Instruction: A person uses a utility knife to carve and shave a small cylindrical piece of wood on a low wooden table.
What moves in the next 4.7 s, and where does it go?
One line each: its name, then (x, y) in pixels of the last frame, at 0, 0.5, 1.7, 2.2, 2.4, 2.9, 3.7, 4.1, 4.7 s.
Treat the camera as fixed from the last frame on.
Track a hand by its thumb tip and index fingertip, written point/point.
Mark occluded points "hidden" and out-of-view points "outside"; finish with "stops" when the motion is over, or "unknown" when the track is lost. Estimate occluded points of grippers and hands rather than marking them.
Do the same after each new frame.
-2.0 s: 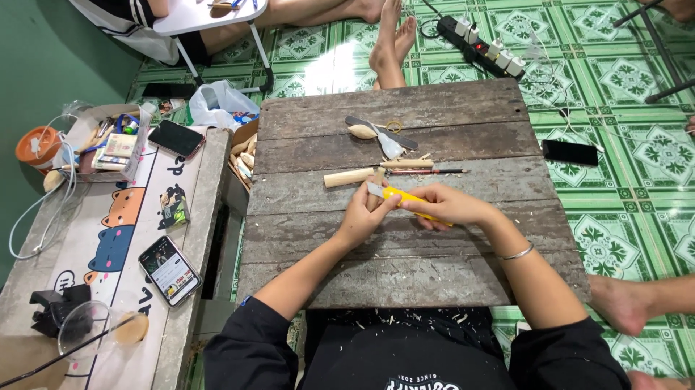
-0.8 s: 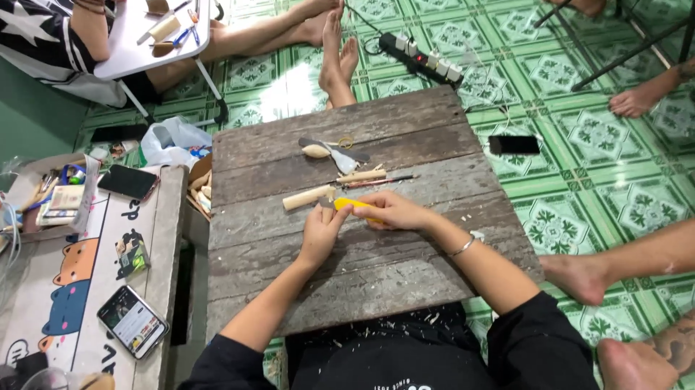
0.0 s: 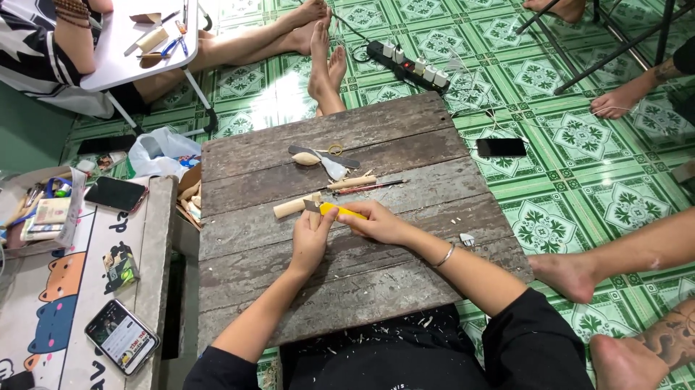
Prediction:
left hand: (334, 211)/(329, 217) (332, 208)/(327, 214) (334, 213)/(332, 219) (337, 211)/(336, 219) (332, 211)/(331, 222) (334, 208)/(324, 231) (340, 212)/(330, 222) (336, 209)/(327, 228) (339, 214)/(328, 230)
right hand: (341, 217)/(328, 214) (336, 217)/(324, 212) (344, 219)/(341, 203) (347, 218)/(342, 203) (341, 217)/(338, 200) (340, 217)/(336, 199) (344, 223)/(339, 205) stops

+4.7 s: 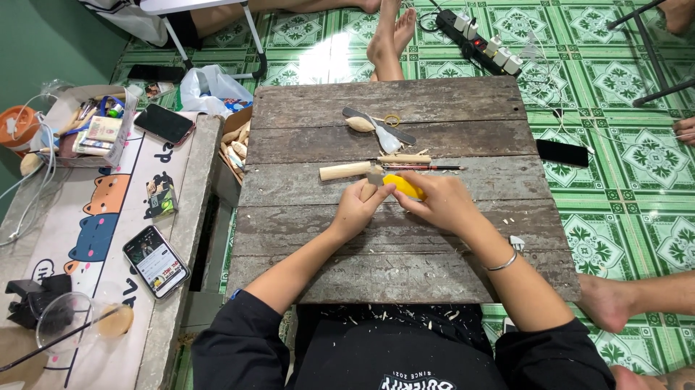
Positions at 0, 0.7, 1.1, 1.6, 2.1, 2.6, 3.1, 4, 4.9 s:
yellow utility knife: (401, 185) (402, 188) (403, 191) (403, 191) (396, 185) (400, 190) (401, 191) (403, 192) (600, 128)
left hand: (391, 188)/(375, 202) (392, 191)/(374, 204) (397, 192)/(381, 203) (394, 191)/(375, 206) (384, 181)/(373, 204) (386, 189)/(381, 201) (396, 188)/(389, 190) (395, 193)/(387, 199) (368, 173)/(376, 190)
right hand: (399, 196)/(398, 177) (398, 198)/(397, 180) (400, 201)/(398, 182) (398, 200)/(397, 181) (392, 196)/(389, 176) (397, 197)/(394, 181) (398, 201)/(397, 182) (399, 203)/(413, 198) (575, 138)/(602, 115)

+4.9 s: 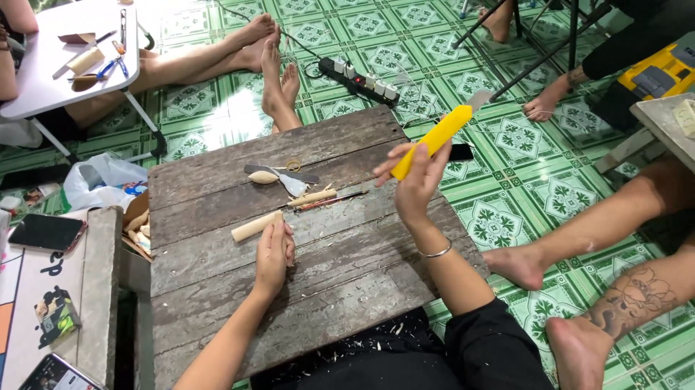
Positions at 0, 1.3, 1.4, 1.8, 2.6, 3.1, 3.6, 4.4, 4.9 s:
yellow utility knife: (439, 134) (378, 183) (361, 173) (309, 224) (308, 224) (305, 219) (313, 224) (312, 223) (315, 230)
small whittled wooden stick: (280, 222) (280, 234) (285, 236) (291, 233) (283, 233) (283, 227) (284, 236) stops
left hand: (277, 220)/(291, 233) (272, 224)/(287, 217) (277, 222)/(288, 213) (292, 229)/(297, 214) (301, 224)/(298, 223) (295, 220)/(295, 239) (306, 227)/(295, 240) (303, 227)/(298, 242) (311, 231)/(297, 246)
right hand: (424, 146)/(437, 123) (365, 183)/(361, 175) (351, 180)/(346, 172) (309, 229)/(313, 224) (306, 229)/(313, 227) (307, 226)/(312, 226) (313, 228)/(323, 226) (312, 228)/(323, 227) (314, 236)/(326, 233)

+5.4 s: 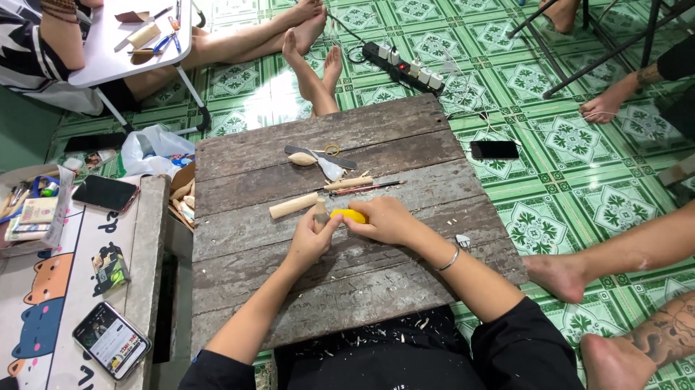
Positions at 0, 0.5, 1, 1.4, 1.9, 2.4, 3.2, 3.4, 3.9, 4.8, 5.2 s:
yellow utility knife: (347, 217) (346, 212) (344, 213) (343, 210) (348, 212) (347, 212) (345, 211) (350, 215) (350, 216) (342, 212) (345, 194)
left hand: (343, 216)/(332, 228) (339, 215)/(329, 228) (336, 214)/(330, 226) (334, 212)/(326, 227) (339, 213)/(328, 226) (336, 212)/(326, 231) (336, 211)/(326, 232) (342, 216)/(329, 233) (341, 216)/(327, 228) (329, 208)/(323, 220) (324, 212)/(322, 201)
right hand: (346, 221)/(355, 221) (346, 216)/(355, 219) (343, 217)/(354, 222) (343, 217)/(350, 218) (347, 218)/(360, 217) (347, 217)/(359, 218) (345, 219)/(355, 221) (349, 219)/(362, 218) (350, 223)/(362, 220) (340, 217)/(349, 226) (342, 211)/(343, 191)

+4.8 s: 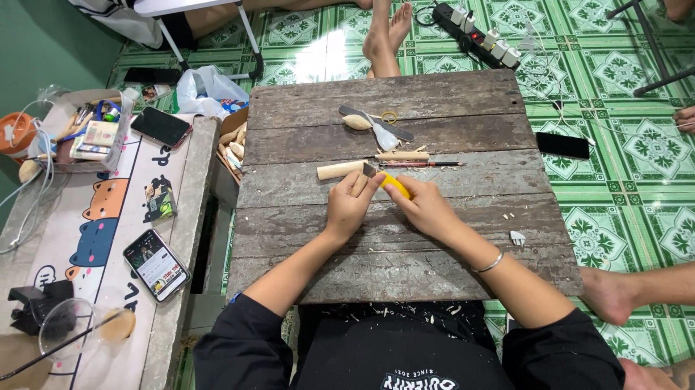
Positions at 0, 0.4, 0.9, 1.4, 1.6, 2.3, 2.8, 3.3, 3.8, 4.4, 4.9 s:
yellow utility knife: (392, 184) (401, 166) (396, 174) (398, 184) stops
small whittled wooden stick: (359, 183) (366, 176) stops
left hand: (378, 178)/(369, 189) (374, 181)/(373, 170) (382, 187)/(383, 181) (391, 185)/(389, 173) (389, 184)/(387, 172) (391, 182)/(371, 195) (401, 184)/(387, 184) (389, 182)/(378, 185) (399, 188)/(385, 182) (391, 181)/(382, 183) (393, 180)/(381, 178)
right hand: (389, 189)/(396, 200) (394, 183)/(398, 162) (398, 186)/(397, 167) (397, 194)/(395, 177) stops

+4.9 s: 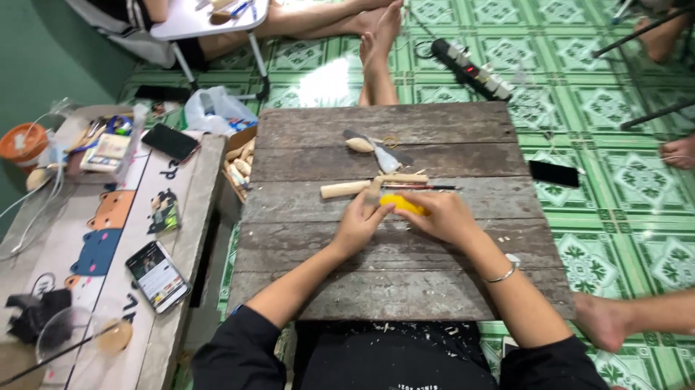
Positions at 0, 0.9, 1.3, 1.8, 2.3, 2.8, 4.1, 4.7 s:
left hand: (395, 201)/(384, 199) (394, 207)/(384, 197) (398, 202)/(386, 193) (397, 205)/(386, 199) (389, 199)/(370, 215) (386, 196)/(365, 215) (390, 199)/(372, 216) (385, 204)/(378, 206)

